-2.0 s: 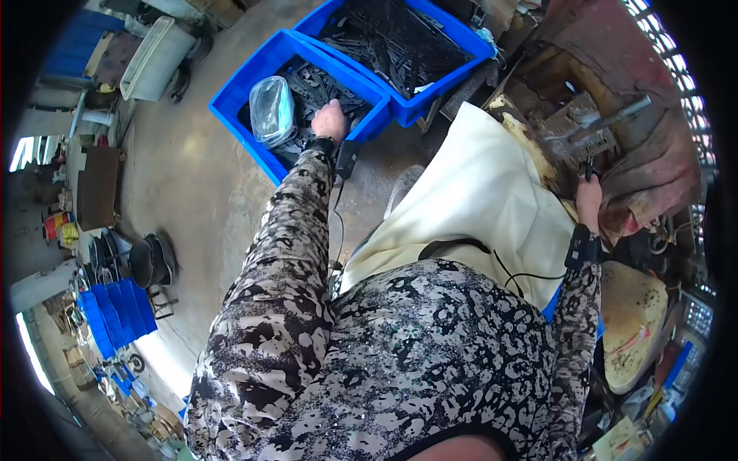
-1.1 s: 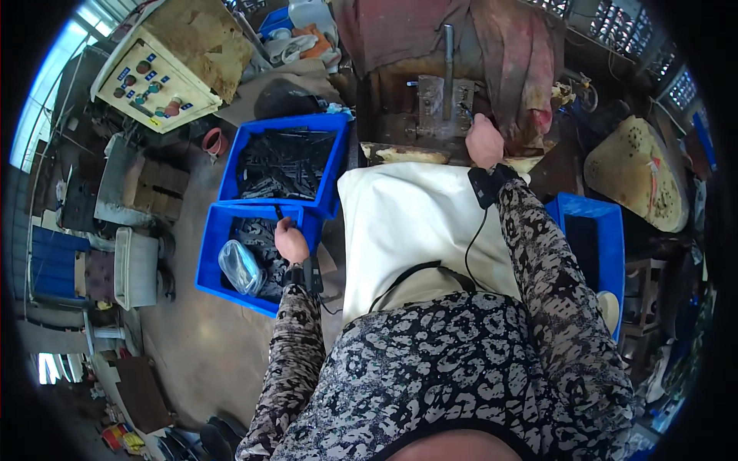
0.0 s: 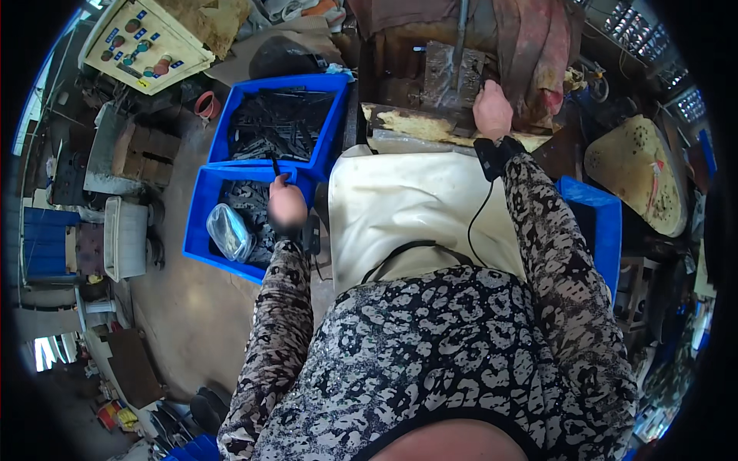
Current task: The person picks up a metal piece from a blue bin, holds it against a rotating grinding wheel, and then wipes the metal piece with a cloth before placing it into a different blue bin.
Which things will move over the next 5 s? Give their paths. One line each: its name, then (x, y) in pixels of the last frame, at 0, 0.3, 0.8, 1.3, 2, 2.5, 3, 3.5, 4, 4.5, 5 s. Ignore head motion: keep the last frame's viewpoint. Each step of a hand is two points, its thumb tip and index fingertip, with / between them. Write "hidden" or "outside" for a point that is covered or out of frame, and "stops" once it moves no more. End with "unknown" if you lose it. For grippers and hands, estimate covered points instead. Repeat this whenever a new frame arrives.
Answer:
single black metal strip: (276, 168) (273, 169) (270, 172) hidden hidden (348, 178) (365, 184) (370, 181) (375, 177) (381, 173) (372, 175)
bunch of black metal strips: (483, 83) (482, 84) (475, 81) (480, 158) (469, 181) (484, 191) (496, 201) (507, 210) (478, 182) (461, 216) (455, 222)
left hand: (285, 186)/(287, 175) (282, 186)/(284, 176) (278, 190)/(278, 178) (330, 183)/(340, 171) (358, 182)/(364, 178) (350, 194)/(351, 192) (363, 202)/(361, 200) (342, 195)/(335, 196) (340, 177)/(335, 180) (378, 188)/(374, 191) (372, 197)/(370, 194)
right hand: (481, 92)/(485, 90) (480, 92)/(485, 89) (476, 91)/(480, 89) (489, 168)/(490, 161) (477, 189)/(476, 185) (488, 209)/(489, 204) (477, 210)/(474, 205) (505, 214)/(511, 216) (478, 190)/(484, 188) (464, 221)/(468, 219) (462, 223)/(461, 222)

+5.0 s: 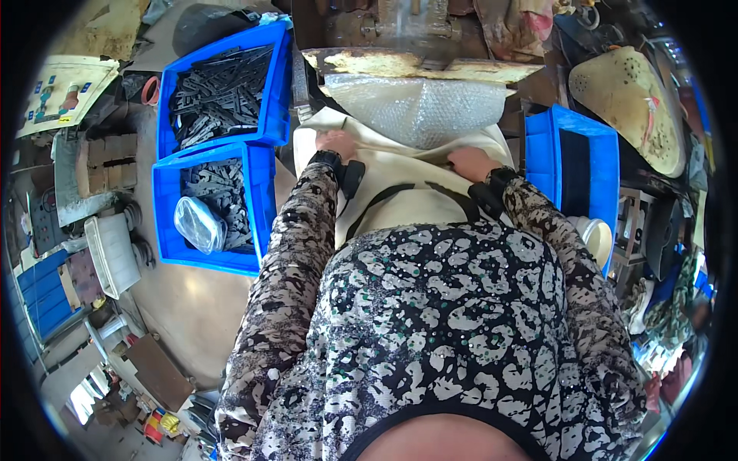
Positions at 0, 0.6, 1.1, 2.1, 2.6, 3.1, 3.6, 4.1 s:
single black metal strip: (343, 124) (338, 78) (332, 12) hidden hidden hidden (355, 24) (354, 24)
bunch of black metal strips: (445, 164) (482, 149) outside outside outside outside outside outside
left hand: (347, 150)/(345, 146) (319, 138)/(320, 134) (329, 53)/(339, 28) (352, 44)/(355, 42) (331, 45)/(335, 38) (344, 46)/(348, 44) stops
right hand: (453, 165)/(452, 163) (485, 152)/(486, 149) outside outside outside outside stops

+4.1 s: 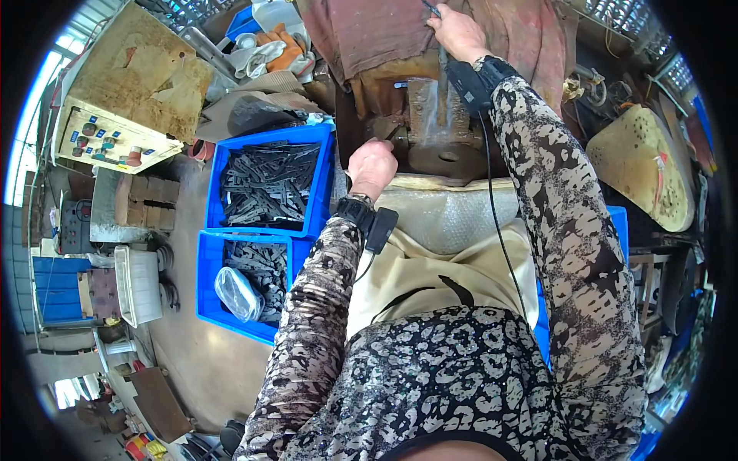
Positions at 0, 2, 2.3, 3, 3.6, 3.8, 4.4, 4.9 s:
single black metal strip: (391, 135) (390, 133) (390, 134) (390, 135) (387, 100) (396, 106) (405, 118) (415, 132)
bunch of black metal strips: (432, 9) (430, 9) (430, 9) (429, 7) (469, 125) (459, 209) (478, 180) (464, 148)
hinged metal clamp plate with lever handle: (441, 109) (437, 106) (437, 107) (438, 107) (440, 124) (447, 149) (436, 168) (436, 168)

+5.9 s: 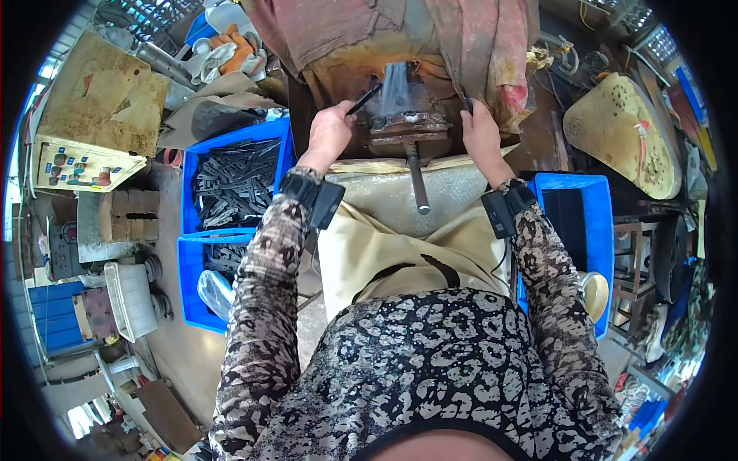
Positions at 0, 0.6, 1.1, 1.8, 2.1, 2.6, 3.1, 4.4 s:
single black metal strip: (363, 99) (389, 117) (393, 116) (385, 122) (376, 124) (360, 117) (358, 116) hidden
bunch of black metal strips: (466, 103) (461, 106) (448, 112) (461, 110) hidden hidden hidden (450, 101)
left hand: (347, 119)/(357, 104) (363, 124)/(381, 115) (365, 124)/(384, 116) (366, 137)/(370, 117) (355, 135)/(357, 119) (338, 130)/(342, 115) (340, 129)/(342, 118) (395, 189)/(420, 175)
right hand: (462, 108)/(467, 99) (457, 118)/(461, 109) (448, 123)/(456, 107) (457, 120)/(464, 115) (451, 129)/(454, 126) (442, 121)/(442, 117) (435, 122)/(434, 120) (445, 110)/(448, 113)

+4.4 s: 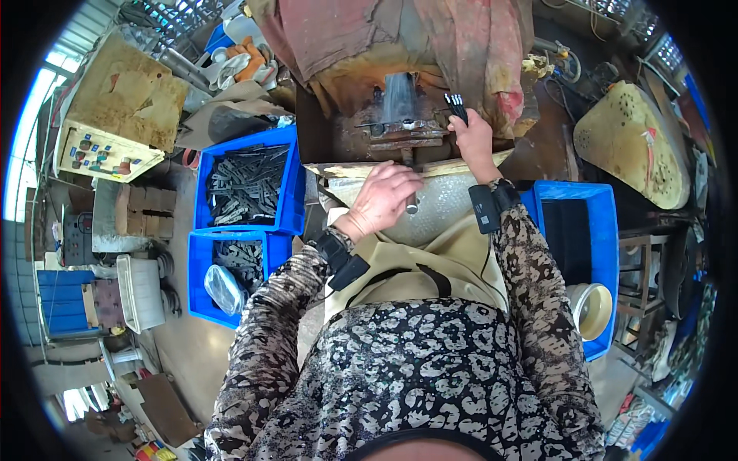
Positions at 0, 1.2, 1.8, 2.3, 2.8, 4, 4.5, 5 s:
bunch of black metal strips: (457, 108) (457, 110) (437, 137) (427, 143) (440, 152) hidden hidden hidden
hinged metal clamp plate with lever handle: (406, 143) (401, 100) (395, 97) stops
left hand: (399, 194)/(422, 180) (392, 45)/(374, 33) (420, 122)/(425, 125) (413, 126)/(424, 130) (421, 130)/(436, 136) (421, 130)/(420, 114) (433, 128)/(433, 115) (427, 124)/(428, 115)
right hand: (452, 117)/(455, 120) (451, 118)/(452, 120) (435, 133)/(427, 133) (437, 138)/(437, 132) (441, 156)/(446, 132) (536, 301)/(534, 302) (540, 303)/(537, 304) (525, 314)/(525, 314)

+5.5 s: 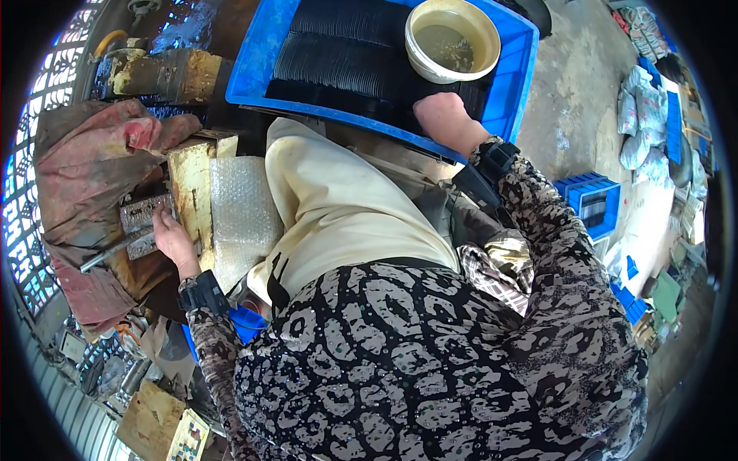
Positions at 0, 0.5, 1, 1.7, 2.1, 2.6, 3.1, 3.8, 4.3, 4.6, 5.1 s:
bunch of black metal strips: hidden hidden (417, 103) (434, 45) (405, 87) (409, 112) (415, 116) hidden hidden hidden hidden
left hand: (164, 212)/(162, 204) (164, 213)/(164, 204) (166, 212)/(165, 205) (165, 214)/(166, 208) (165, 214)/(165, 208) (163, 215)/(164, 207) (164, 217)/(165, 209) (163, 215)/(165, 208) (165, 216)/(167, 209) (169, 215)/(169, 211) (175, 281)/(166, 278)

